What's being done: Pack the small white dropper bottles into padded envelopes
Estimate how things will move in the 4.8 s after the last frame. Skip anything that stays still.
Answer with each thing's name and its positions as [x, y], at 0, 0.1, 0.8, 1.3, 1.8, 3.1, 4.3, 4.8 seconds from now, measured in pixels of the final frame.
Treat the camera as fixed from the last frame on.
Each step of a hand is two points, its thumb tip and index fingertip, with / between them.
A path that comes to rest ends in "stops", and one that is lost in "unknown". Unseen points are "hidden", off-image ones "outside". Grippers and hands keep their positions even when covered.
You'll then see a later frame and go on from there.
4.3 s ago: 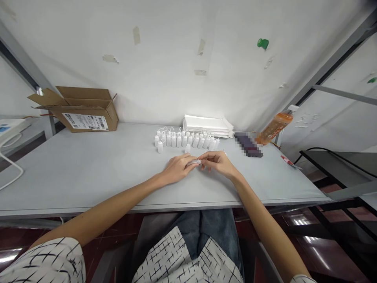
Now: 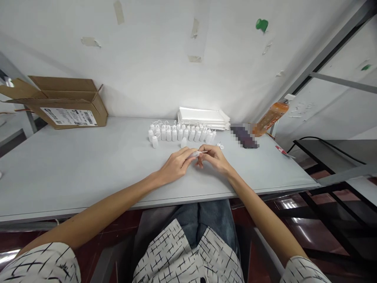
small white dropper bottle: [194, 154] [195, 154] [195, 157] [193, 155] [194, 155] [190, 157] [190, 154] [180, 150]
small white bottle cap: [221, 147] [221, 147] [221, 147] [221, 147] [221, 147] [221, 147] [208, 135] [189, 146]
thin white string: [202, 152] [202, 152] [202, 153] [205, 151] [205, 152] [200, 159] [193, 161] hidden
left hand: [194, 157]/[200, 153] [194, 158]/[201, 153] [194, 161]/[203, 150] [195, 158]/[200, 152] [194, 157]/[200, 152] [194, 160]/[196, 161] [192, 153]/[190, 158] [181, 144]/[182, 147]
right hand: [198, 155]/[199, 158] [198, 155]/[200, 158] [200, 156]/[201, 159] [199, 154]/[199, 158] [199, 155]/[196, 158] [227, 139]/[228, 143] [207, 135]/[209, 136] [188, 149]/[190, 146]

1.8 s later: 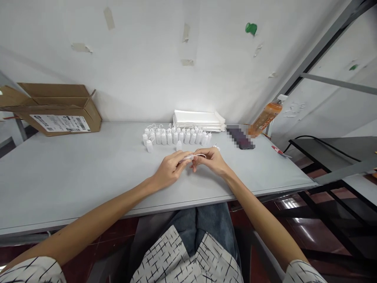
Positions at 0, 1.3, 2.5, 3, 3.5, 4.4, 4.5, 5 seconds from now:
small white dropper bottle: [188, 158] [185, 160] [185, 158] [175, 153] [179, 155] [180, 158] [179, 158] [177, 155]
small white bottle cap: [217, 149] [217, 149] [203, 138] [183, 150] [185, 156] stops
thin white string: [200, 155] [195, 162] [189, 164] hidden hidden hidden hidden hidden
left hand: [189, 160]/[195, 155] [189, 163]/[192, 165] [187, 156]/[185, 162] [175, 147]/[177, 150] [178, 152]/[181, 153] [179, 151]/[181, 155] [179, 151]/[180, 154] [178, 150]/[179, 151]
right hand: [194, 158]/[191, 161] [223, 141]/[224, 145] [202, 138]/[204, 138] [182, 153]/[185, 150] [181, 159]/[185, 155] [184, 163]/[183, 159] [184, 163]/[182, 158] [182, 160]/[184, 163]

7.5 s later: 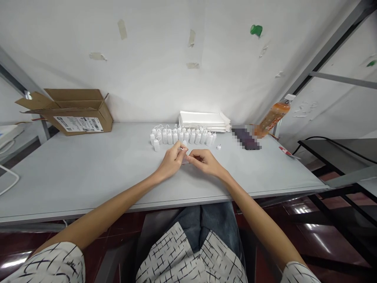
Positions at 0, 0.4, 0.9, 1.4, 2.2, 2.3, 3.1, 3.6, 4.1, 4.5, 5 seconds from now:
left hand: [188, 150]/[187, 153] [184, 151]/[186, 152] [185, 155]/[187, 156] [188, 152]/[191, 150] [192, 152]/[189, 159] [192, 153]/[187, 160] [192, 153]/[186, 160] [192, 154]/[188, 160] stops
right hand: [187, 156]/[195, 165] [187, 153]/[195, 166] [190, 157]/[190, 157] [195, 152]/[193, 154] [198, 146]/[198, 148] [197, 146]/[197, 148] [197, 147]/[196, 149] [197, 147]/[196, 149] [197, 147]/[196, 148] [196, 148]/[195, 150] [194, 150]/[193, 153]

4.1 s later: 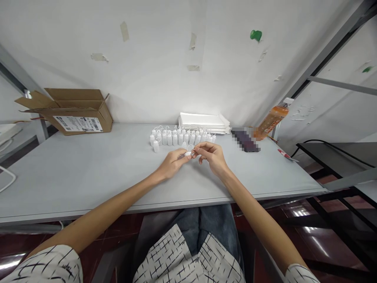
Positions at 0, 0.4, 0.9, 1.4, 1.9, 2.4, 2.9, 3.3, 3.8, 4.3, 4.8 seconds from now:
small white dropper bottle: [187, 154] [187, 155] [187, 155] [187, 153] [171, 150] [164, 149] [163, 147] [160, 146] stops
left hand: [192, 155]/[190, 161] [191, 155]/[190, 161] [192, 155]/[188, 162] [193, 154]/[187, 161] [140, 113]/[154, 127] [154, 132]/[154, 134] [154, 138]/[155, 140] [152, 138]/[153, 139] [152, 138]/[152, 140] [151, 131]/[151, 135] [177, 147]/[177, 146]
right hand: [196, 148]/[195, 150] [195, 150]/[194, 152] [194, 151]/[193, 154] [195, 150]/[192, 152] [178, 140]/[176, 143] [169, 141]/[166, 143] [166, 140]/[163, 142] [164, 139]/[160, 141] [160, 139]/[156, 141] [163, 138]/[158, 138] [213, 131]/[210, 131]

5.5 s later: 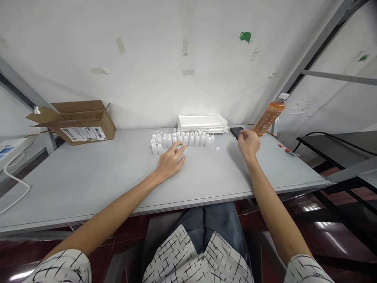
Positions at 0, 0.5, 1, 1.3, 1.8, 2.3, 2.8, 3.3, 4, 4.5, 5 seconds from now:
small white dropper bottle: [180, 149] [181, 151] [181, 151] [182, 152] [182, 152] [183, 156] [186, 160] [182, 155] stops
thin white string: hidden hidden hidden [228, 147] [227, 145] [225, 141] [193, 146] [186, 152] [186, 157] stops
left hand: [184, 156]/[188, 147] [182, 152]/[184, 149] [178, 158]/[187, 155] [173, 159]/[186, 156] [175, 158]/[186, 157] [185, 160]/[187, 159] [186, 155]/[190, 158] [182, 153]/[187, 151] [183, 155]/[188, 152] [183, 151]/[187, 153] [184, 155]/[190, 148]
right hand: [243, 136]/[241, 133] [230, 147]/[231, 149] [230, 147]/[229, 147] [229, 142]/[228, 144] [229, 140]/[229, 141] [226, 139]/[227, 140] [190, 146]/[196, 146] [186, 152]/[188, 156] [187, 157]/[185, 158] [185, 161]/[184, 157] [185, 158]/[184, 156]

